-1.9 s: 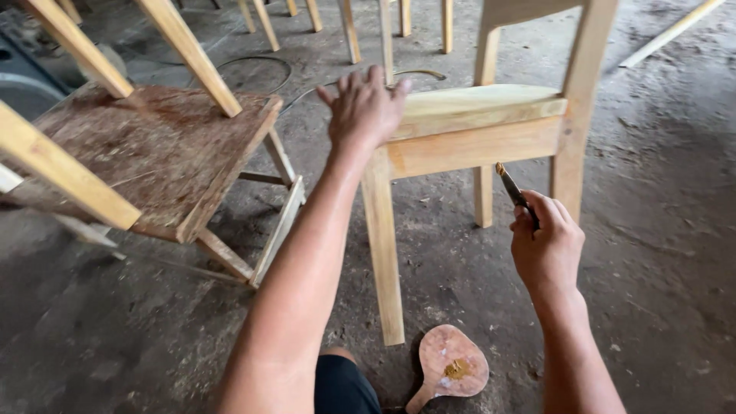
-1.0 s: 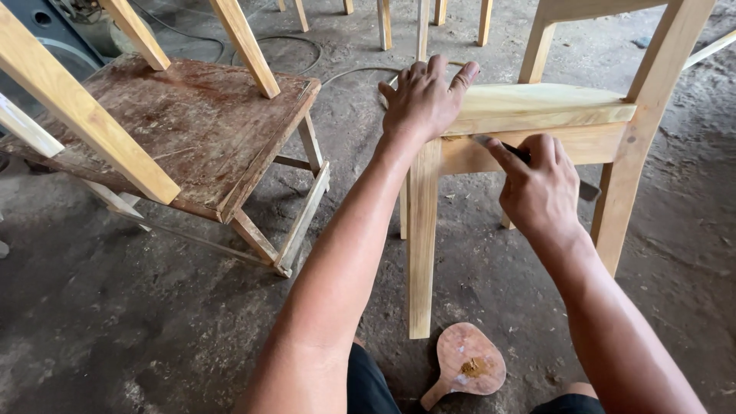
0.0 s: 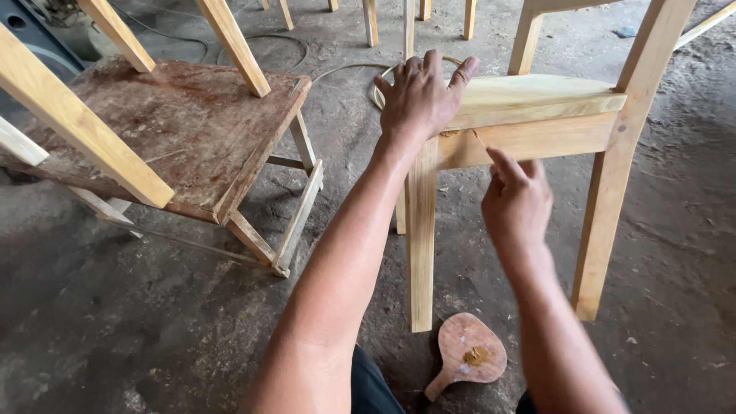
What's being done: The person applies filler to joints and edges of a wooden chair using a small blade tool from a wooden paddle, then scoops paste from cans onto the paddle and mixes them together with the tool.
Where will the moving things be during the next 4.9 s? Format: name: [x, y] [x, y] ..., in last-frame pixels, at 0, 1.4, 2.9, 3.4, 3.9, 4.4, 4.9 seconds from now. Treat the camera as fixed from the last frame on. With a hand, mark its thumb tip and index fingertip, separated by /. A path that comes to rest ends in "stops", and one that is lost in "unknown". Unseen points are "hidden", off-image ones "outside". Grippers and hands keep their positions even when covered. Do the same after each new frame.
small blade tool with black grip: [495, 161] [471, 163] [476, 166] [456, 171] [436, 171] [468, 165] [480, 188]
light wooden chair: [527, 116] [526, 122] [524, 129] [524, 126] [512, 126] [507, 130] [524, 145]
left hand: [468, 62]/[434, 63] [474, 63]/[442, 62] [480, 71]/[439, 61] [460, 60]/[449, 56] [430, 47]/[445, 42] [443, 63]/[452, 51] [448, 85]/[452, 77]
right hand: [500, 169]/[493, 150] [471, 166]/[447, 151] [483, 165]/[456, 148] [452, 183]/[456, 161] [435, 185]/[434, 164] [466, 170]/[439, 153] [475, 190]/[449, 175]

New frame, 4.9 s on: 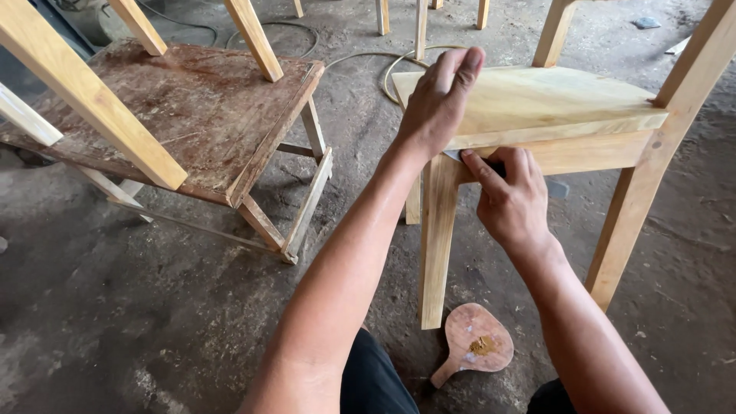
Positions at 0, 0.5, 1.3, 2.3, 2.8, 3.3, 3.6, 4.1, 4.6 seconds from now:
small blade tool with black grip: [497, 169] [485, 175] [550, 151] [545, 164] [490, 170] [571, 147] [558, 173] [567, 172] [503, 173]
light wooden chair: [545, 124] [553, 127] [549, 119] [553, 114] [578, 115] [562, 113] [565, 117] [574, 117] [570, 119]
left hand: [471, 59]/[471, 55] [481, 68]/[466, 59] [504, 82]/[463, 61] [500, 86]/[505, 45] [529, 80]/[509, 30] [526, 84]/[496, 35] [529, 87]/[499, 33] [532, 95]/[498, 35] [531, 97]/[494, 36]
right hand: [491, 172]/[465, 155] [491, 190]/[479, 165] [547, 155]/[518, 138] [553, 184]/[551, 160] [489, 194]/[499, 164] [574, 152]/[544, 134] [564, 172]/[539, 151] [579, 186]/[570, 165] [496, 196]/[509, 166]

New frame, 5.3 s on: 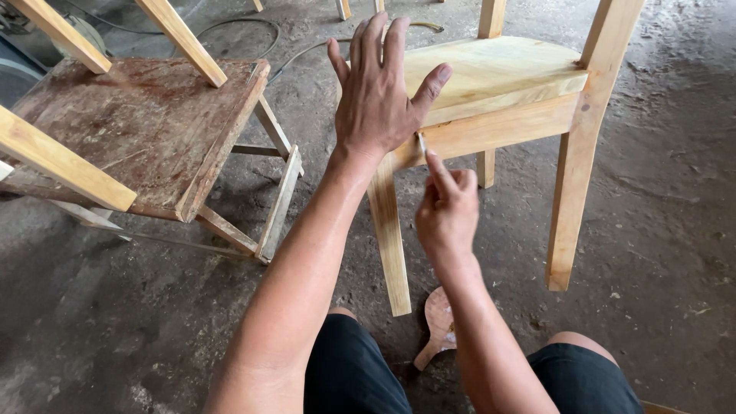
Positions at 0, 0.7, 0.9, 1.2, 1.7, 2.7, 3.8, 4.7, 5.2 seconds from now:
small blade tool with black grip: [425, 154] [416, 161] [464, 143] [514, 148] [518, 149] [513, 127] [466, 158] [514, 165] [513, 146]
light wooden chair: [483, 101] [480, 105] [478, 103] [477, 104] [481, 100] [481, 95] [480, 99] [476, 109] [465, 92]
left hand: [441, 75]/[401, 19] [440, 74]/[402, 22] [441, 70]/[403, 21] [446, 78]/[408, 31] [451, 83]/[408, 34] [463, 102]/[443, 22] [452, 97]/[420, 21] [404, 68]/[383, 26] [453, 39]/outside
right hand: [440, 182]/[437, 154] [432, 177]/[426, 154] [471, 166]/[464, 143] [505, 151]/[481, 137] [513, 147]/[489, 134] [507, 132]/[475, 119] [459, 175]/[463, 144] [523, 185]/[518, 164] [531, 172]/[519, 150]

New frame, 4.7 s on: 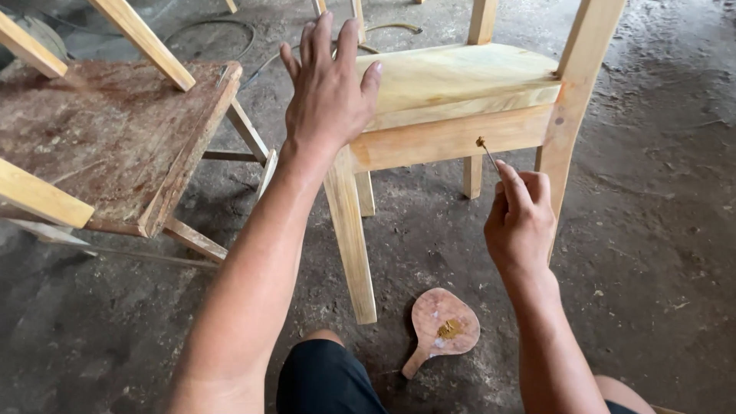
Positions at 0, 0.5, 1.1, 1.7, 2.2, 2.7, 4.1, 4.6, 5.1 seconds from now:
small blade tool with black grip: [496, 166] [494, 146] [496, 121] [526, 130] [524, 130] [503, 124] [417, 172] [486, 317] [415, 346]
light wooden chair: [454, 108] [442, 90] [444, 99] [443, 101] [441, 96] [439, 92] [444, 100] [448, 111] [452, 123]
left hand: [376, 66]/[352, 21] [427, 34]/outside [402, 63]/[397, 4] [402, 71]/[394, 15] [404, 60]/[395, 8] [406, 57]/[395, 5] [413, 62]/[398, 17] unknown
right hand: [505, 186]/[500, 165] [514, 173]/[500, 151] [492, 121]/[462, 110] [520, 131]/[489, 116] [517, 132]/[484, 110] [504, 127]/[473, 112] [421, 189]/[421, 168] [481, 330]/[487, 334] [405, 348]/[425, 359]

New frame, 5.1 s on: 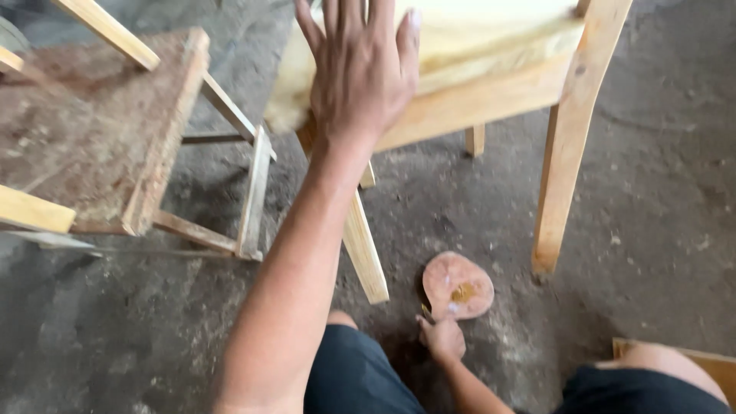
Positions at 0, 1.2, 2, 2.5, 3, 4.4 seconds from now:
small blade tool with black grip: [428, 315] [425, 32] outside outside [484, 19] [522, 63]
wooden paddle with filler paste: [457, 289] outside outside outside outside outside
light wooden chair: [449, 71] [424, 43] stops
left hand: [414, 12]/outside [392, 8]/[390, 36] [418, 64]/[386, 15] [407, 68]/[390, 6] [405, 67]/[391, 13] [399, 38]/[377, 7]
right hand: [417, 318]/[439, 327] [371, 44]/[391, 77] [550, 23]/[559, 15] outside [505, 31]/[486, 17] [525, 63]/[489, 49]

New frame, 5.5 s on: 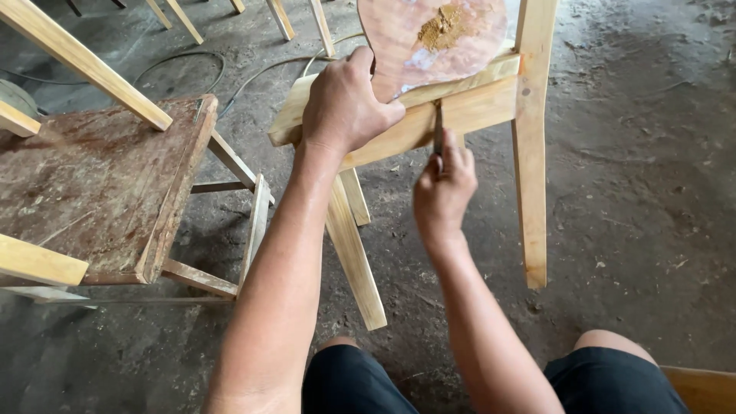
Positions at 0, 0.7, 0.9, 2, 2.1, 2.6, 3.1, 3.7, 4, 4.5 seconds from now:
small blade tool with black grip: [438, 138] [405, 140] [410, 154] [437, 155] [431, 149] [460, 138] [431, 142] [393, 159] [398, 157] [461, 149]
right hand: [436, 158]/[439, 128] [396, 138]/[423, 115] [407, 155]/[427, 125] [427, 154]/[441, 124] [418, 146]/[431, 118] [455, 157]/[460, 125] [428, 164]/[428, 131] [398, 175]/[397, 145] [397, 169]/[395, 141] [459, 157]/[432, 130]

